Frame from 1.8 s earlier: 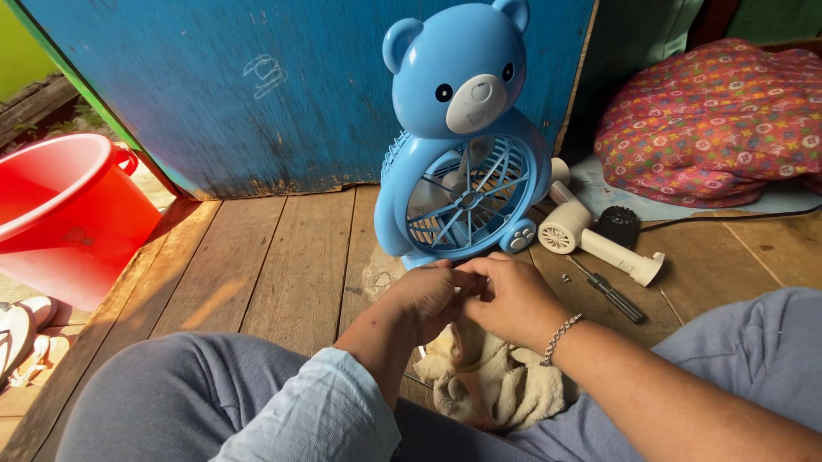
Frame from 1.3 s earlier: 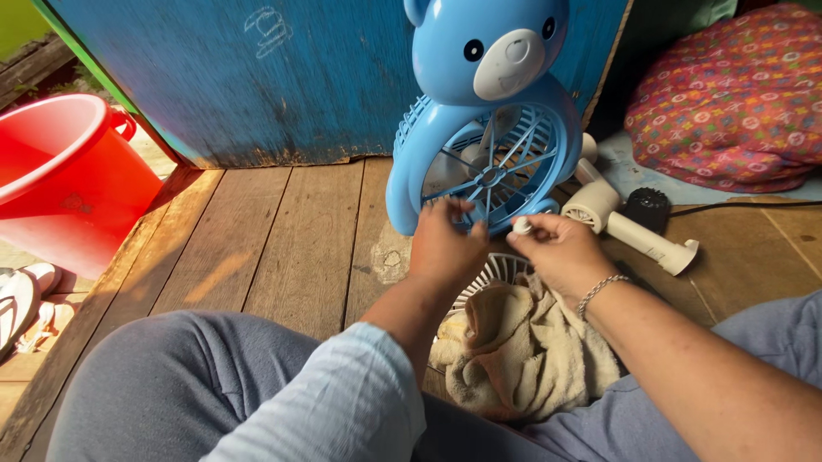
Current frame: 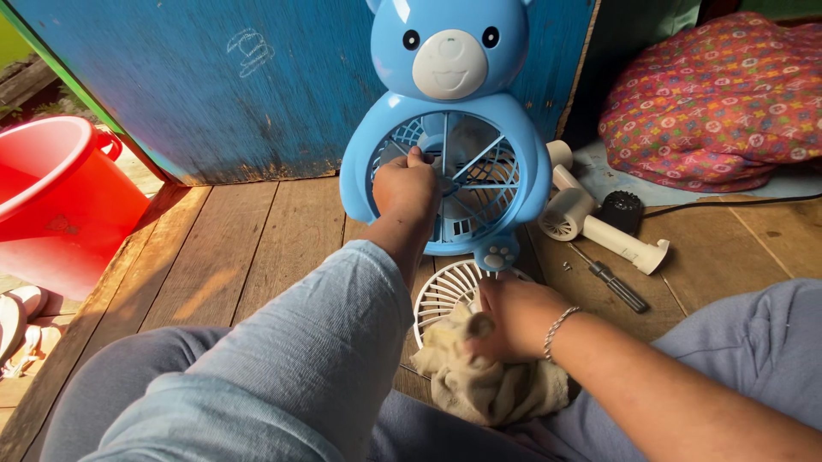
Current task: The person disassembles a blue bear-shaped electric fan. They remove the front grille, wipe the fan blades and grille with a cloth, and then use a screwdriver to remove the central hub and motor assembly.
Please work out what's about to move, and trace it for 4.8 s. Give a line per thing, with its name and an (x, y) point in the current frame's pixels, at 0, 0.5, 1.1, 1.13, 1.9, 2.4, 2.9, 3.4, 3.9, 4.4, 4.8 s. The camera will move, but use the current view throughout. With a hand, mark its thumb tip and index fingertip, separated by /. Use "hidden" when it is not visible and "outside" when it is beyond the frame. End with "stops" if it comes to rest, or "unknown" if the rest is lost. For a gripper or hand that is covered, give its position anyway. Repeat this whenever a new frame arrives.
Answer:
blue bear-shaped fan: (447, 128) (438, 132) (438, 137) (439, 137) (436, 132) (383, 137) (400, 141) (408, 141) (411, 146) (410, 162) (405, 194)
white round fan grille: (462, 303) (473, 304) (467, 315) (466, 315) (454, 312) (519, 243) (580, 183) (613, 195) stops
beige cloth: (491, 368) (500, 368) (493, 380) (493, 380) (494, 377) (556, 322) (628, 233) (703, 263) stops
small white hub knob: hidden hidden hidden hidden hidden hidden hidden hidden (612, 344) (569, 258) (455, 226)
left hand: (416, 148)/(433, 164) (407, 162)/(429, 175) (417, 164)/(435, 173) (416, 163)/(436, 172) (412, 149)/(431, 158) (370, 157)/(377, 157) (387, 166)/(396, 168) (411, 186)/(410, 181) (423, 195)/(421, 190) (416, 197)/(414, 193) (394, 204)/(408, 203)
right hand: (471, 339)/(493, 307) (495, 342)/(492, 314) (488, 334)/(497, 328) (485, 330)/(497, 322) (488, 321)/(507, 287) (547, 265)/(572, 237) (640, 176)/(663, 163) (694, 242)/(710, 231) (656, 262)/(658, 261) (551, 259)/(562, 259) (457, 226)/(456, 205)

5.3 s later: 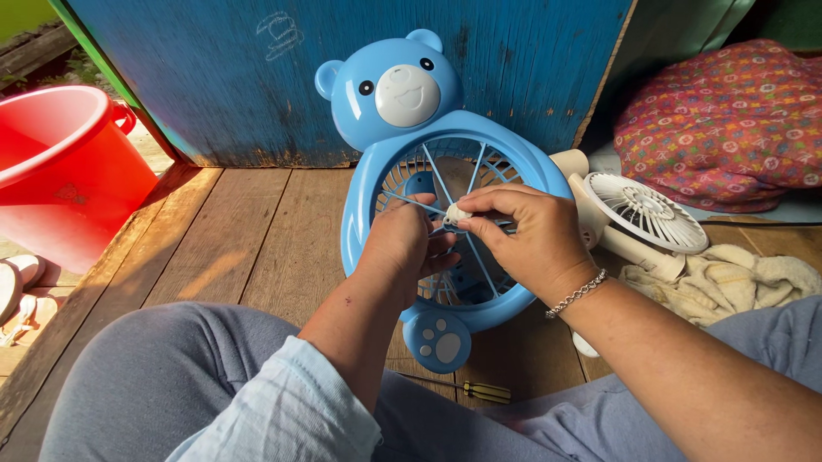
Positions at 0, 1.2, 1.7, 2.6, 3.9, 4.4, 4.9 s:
black-handled screwdriver: hidden hidden hidden hidden (560, 208) (531, 212) (527, 210)
left hand: (422, 221)/(433, 198) (463, 205)/(433, 201) (456, 200)/(425, 200) (464, 207)/(431, 201) (471, 207)/(438, 202) (476, 209)/(440, 201) (479, 211)/(440, 200)
right hand: (465, 224)/(466, 205) (467, 231)/(473, 185) (596, 258)/(591, 252) (595, 267)/(597, 251) (505, 212)/(507, 205) (486, 221)/(487, 217) (487, 218)/(489, 216)

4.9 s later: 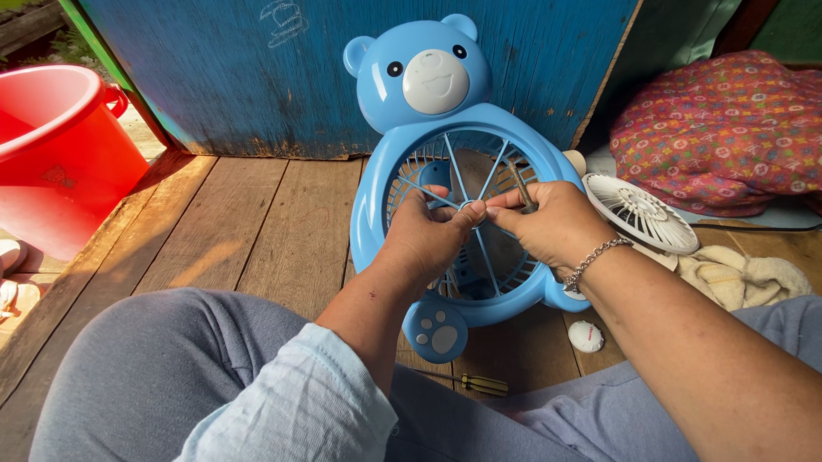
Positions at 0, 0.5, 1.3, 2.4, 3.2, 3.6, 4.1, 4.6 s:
black-handled screwdriver: (530, 205) (547, 230) (553, 229) (553, 227) (528, 224) (524, 224) (529, 218) (533, 214)
right hand: (490, 213)/(492, 212) (495, 211)/(508, 208) (499, 213)/(511, 210) (499, 212)/(509, 213) (528, 240)/(536, 218) (517, 237)/(521, 212) (532, 232)/(533, 205) (537, 227)/(539, 205)

